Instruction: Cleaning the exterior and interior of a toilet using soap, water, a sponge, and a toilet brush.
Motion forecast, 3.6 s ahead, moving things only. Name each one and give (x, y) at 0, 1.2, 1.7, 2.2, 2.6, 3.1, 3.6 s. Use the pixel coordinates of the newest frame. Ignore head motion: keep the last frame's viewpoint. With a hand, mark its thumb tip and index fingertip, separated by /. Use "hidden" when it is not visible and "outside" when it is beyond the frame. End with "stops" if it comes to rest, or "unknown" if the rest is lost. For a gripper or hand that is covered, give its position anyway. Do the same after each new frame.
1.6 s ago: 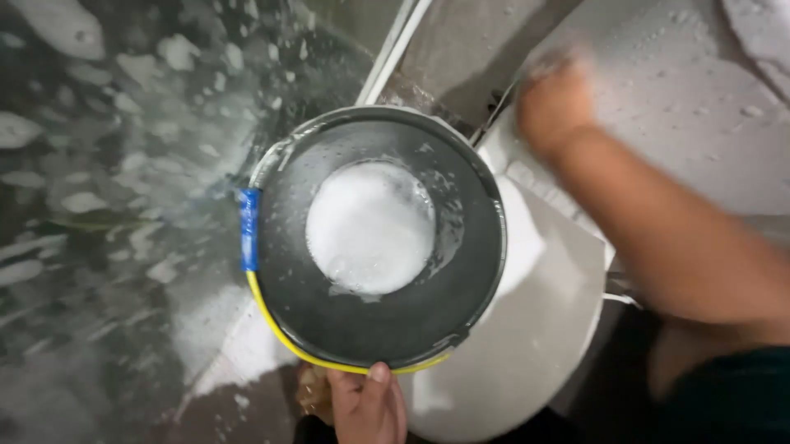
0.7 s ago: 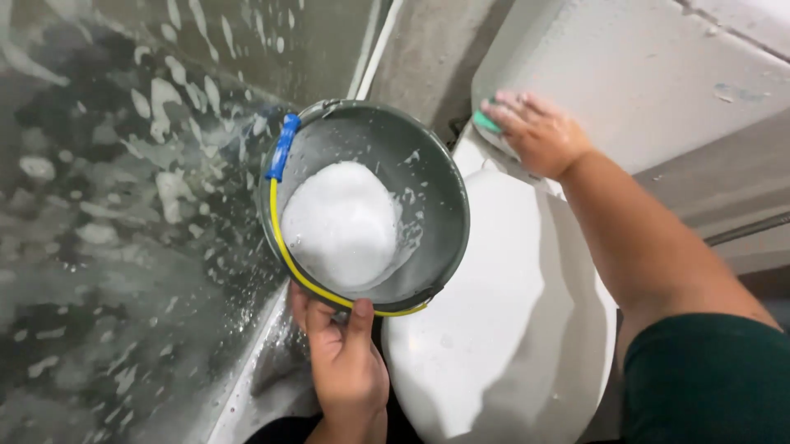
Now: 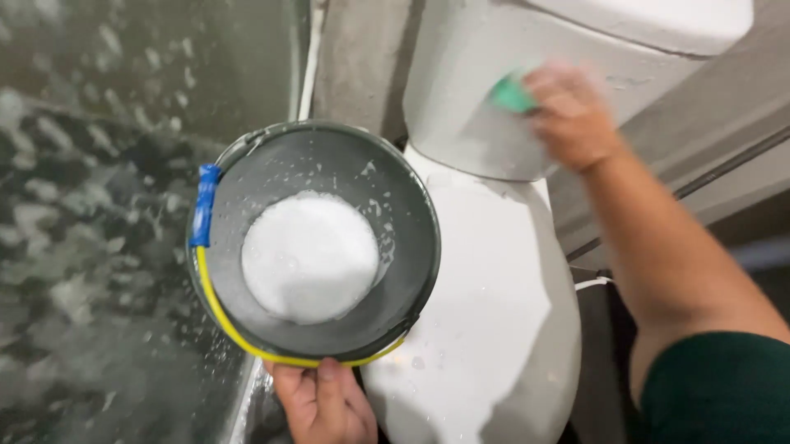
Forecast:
dark bucket with yellow handle: (316, 243) (312, 217) (288, 217) (264, 217) (272, 219) (273, 220) (291, 216)
green sponge: (516, 95) outside (569, 71) (607, 42) (652, 6) (509, 11) outside
left hand: (331, 365)/(308, 336) (325, 314)/(294, 284) unknown
right hand: (536, 117)/(521, 108) outside (565, 70)/(562, 64) (580, 75)/(562, 68) (608, 27)/outside (513, 48)/(498, 15) (491, 33)/(483, 25)

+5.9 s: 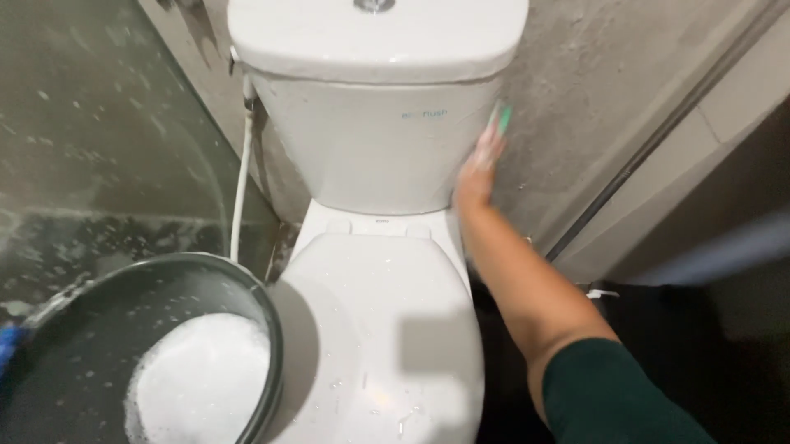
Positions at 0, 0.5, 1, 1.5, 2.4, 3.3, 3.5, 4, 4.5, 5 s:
green sponge: (502, 122) (475, 186) (392, 243) (420, 245) (283, 366) (412, 348) (473, 292) (381, 378) (351, 261) (328, 379)
right hand: (492, 135)/(494, 126) (456, 183)/(479, 174) (393, 268)/(388, 243) (414, 247)/(418, 235) (303, 383)/(275, 364) (444, 350)/(418, 342) (491, 318)/(465, 310) (397, 421)/(367, 362) (343, 304)/(347, 259) (355, 406)/(312, 390)

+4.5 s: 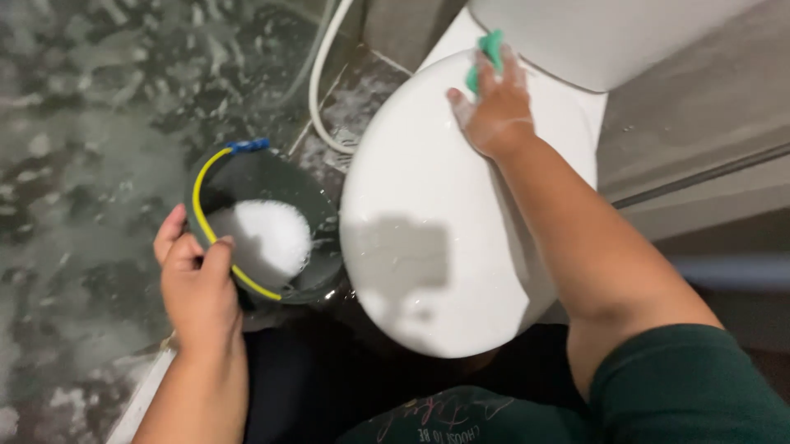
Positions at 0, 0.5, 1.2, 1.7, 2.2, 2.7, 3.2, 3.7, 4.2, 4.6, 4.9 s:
dark bucket with yellow handle: (264, 224) (246, 242) (264, 241) (276, 234) (287, 229) (290, 227) (292, 223) (295, 222) (290, 230) (285, 235) (282, 237)
green sponge: (488, 59) (412, 154) (480, 160) (399, 297) (433, 176) (524, 120) (443, 305) (554, 156) (514, 69) (475, 193) (424, 158)
left hand: (224, 239)/(215, 261) (211, 258)/(204, 280) (236, 258)/(227, 274) (246, 253)/(236, 271) (254, 248)/(249, 263) (257, 248)/(250, 263) (256, 242)/(248, 258) (254, 244)/(251, 257) (253, 249)/(249, 263) (250, 248)/(244, 268) (254, 252)/(242, 276)
right hand: (449, 97)/(479, 54) (421, 192)/(392, 154) (477, 205)/(463, 165) (434, 319)/(410, 312) (438, 223)/(428, 182) (503, 161)/(509, 120) (470, 324)/(442, 312) (522, 197)/(539, 148) (498, 99)/(506, 66) (468, 227)/(474, 175) (431, 164)/(434, 147)

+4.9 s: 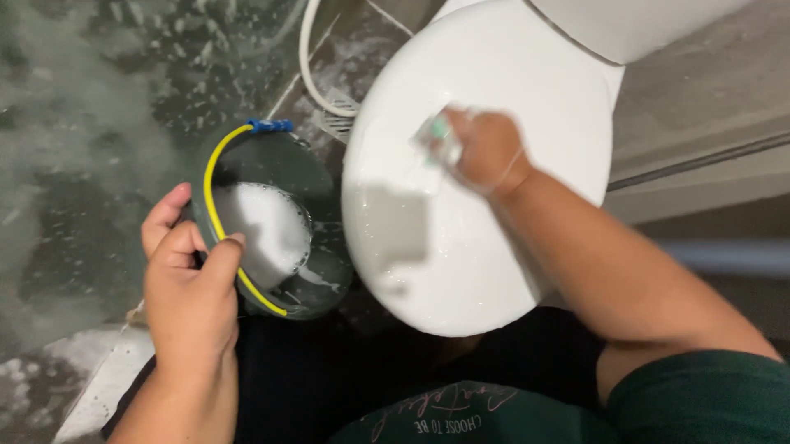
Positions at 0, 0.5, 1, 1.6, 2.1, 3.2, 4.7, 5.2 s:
dark bucket with yellow handle: (272, 222) (270, 233) (258, 230) (275, 225) (296, 208) (293, 199) (259, 203) (264, 187)
green sponge: (438, 134) (413, 110) (445, 11) (500, 279) (685, 296) outside outside outside
white toilet lid: (476, 168) (476, 168) (476, 168) (476, 168) (569, 200) outside stops
left hand: (235, 239)/(220, 268) (233, 244)/(223, 268) (225, 245)/(214, 267) (233, 239)/(224, 261) (254, 215)/(242, 242) (247, 201)/(223, 232) (193, 209)/(191, 231) (206, 205)/(199, 208)
right hand: (445, 141)/(451, 122) (429, 151)/(405, 103) (423, 73)/(434, 10) (511, 341)/(482, 289) (672, 367)/(686, 303) (580, 84)/(546, 52) outside outside

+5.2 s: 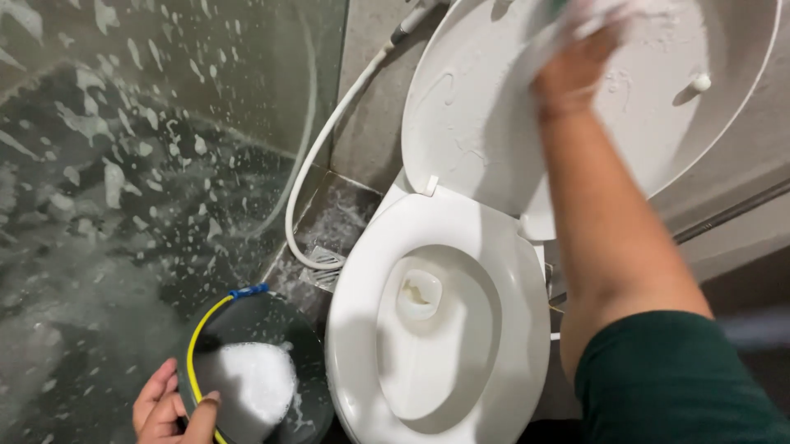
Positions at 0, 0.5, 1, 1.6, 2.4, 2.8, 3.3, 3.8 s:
green sponge: (562, 10) (493, 100) (437, 175) (523, 151) (457, 132) (618, 28) (635, 54) (652, 80)
left hand: (212, 396)/(206, 400) (209, 400)/(205, 407) (207, 396)/(205, 408) (199, 399)/(197, 411) (211, 379)/(206, 393) (213, 383)/(208, 397) (214, 385)/(206, 404) (214, 392)/(208, 409)
right hand: (527, 88)/(532, 46) (495, 70)/(481, 37) (452, 163)/(425, 156) (533, 168)/(516, 149) (497, 142)/(466, 108) (616, 56)/(598, 34) (628, 69)/(626, 60) (651, 107)/(645, 92)

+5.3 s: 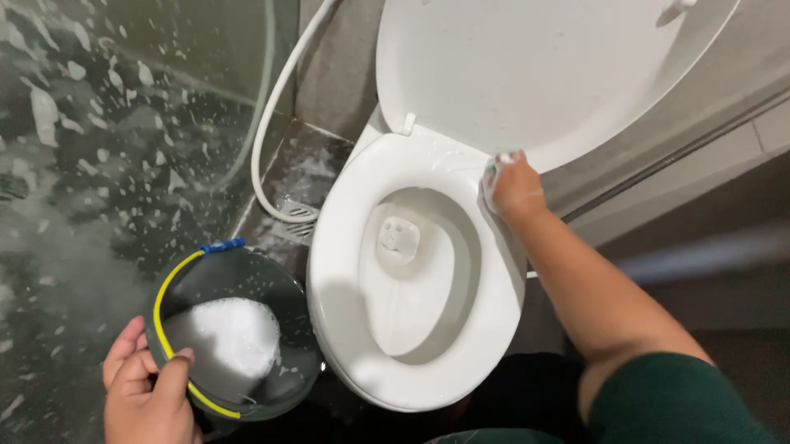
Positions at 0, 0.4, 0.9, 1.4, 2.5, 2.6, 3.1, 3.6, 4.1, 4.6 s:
dark bucket with yellow handle: (235, 333) (227, 338) (226, 338) (218, 349) (221, 336) (226, 333) (226, 322) (224, 324) (224, 334) (216, 331)
green sponge: (497, 170) (374, 151) (374, 152) (384, 153) (434, 332) (403, 406) (361, 395) (448, 183) (326, 184) (434, 325)
left hand: (186, 355)/(184, 367) (181, 357)/(178, 370) (179, 361)/(176, 378) (173, 372)/(170, 387) (175, 360)/(171, 374) (177, 357)/(172, 372) (170, 348)/(174, 342) (170, 345)/(169, 368) (170, 356)/(167, 372) (159, 356)/(157, 368)
right hand: (490, 176)/(500, 160) (380, 167)/(371, 144) (384, 180)/(371, 160) (370, 166)/(367, 156) (461, 352)/(439, 342) (426, 423)/(405, 417) (388, 403)/(353, 407) (448, 203)/(438, 174) (345, 212)/(325, 199) (452, 336)/(426, 329)

